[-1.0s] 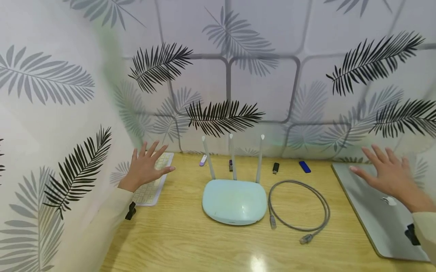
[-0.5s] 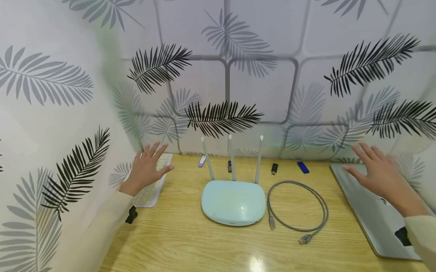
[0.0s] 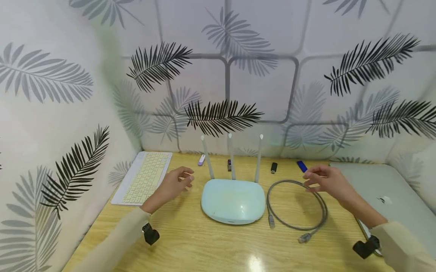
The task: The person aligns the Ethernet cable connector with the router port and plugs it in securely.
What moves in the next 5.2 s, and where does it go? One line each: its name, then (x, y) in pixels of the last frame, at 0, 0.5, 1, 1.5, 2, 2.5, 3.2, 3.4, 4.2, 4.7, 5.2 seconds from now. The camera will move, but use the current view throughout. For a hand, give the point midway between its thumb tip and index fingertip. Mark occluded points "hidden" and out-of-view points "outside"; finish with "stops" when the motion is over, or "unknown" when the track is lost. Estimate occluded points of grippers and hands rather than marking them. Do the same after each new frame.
pale blue router with three antennas: (233, 200) (233, 200) (233, 202) (229, 205) (229, 205) (227, 205) (227, 205) (224, 198) (223, 198) (230, 194) (228, 197)
left hand: (196, 171) (209, 183) (211, 187) (205, 184) (206, 197) (206, 193) (226, 202) (249, 205) (253, 218) (217, 204) (207, 195)
right hand: (300, 171) (262, 185) (255, 192) (259, 196) (254, 189) (250, 200) (261, 183) (251, 172) (242, 175) (259, 183) unknown

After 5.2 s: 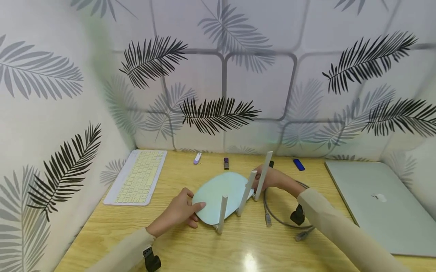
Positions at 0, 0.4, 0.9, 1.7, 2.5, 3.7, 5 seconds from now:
pale blue router with three antennas: (224, 196) (228, 192) (230, 188) stops
gray Ethernet cable: (291, 226) (291, 226) (291, 226) (329, 206) (247, 248) (232, 261) (221, 251)
left hand: (203, 194) (207, 182) (210, 176) (212, 174) stops

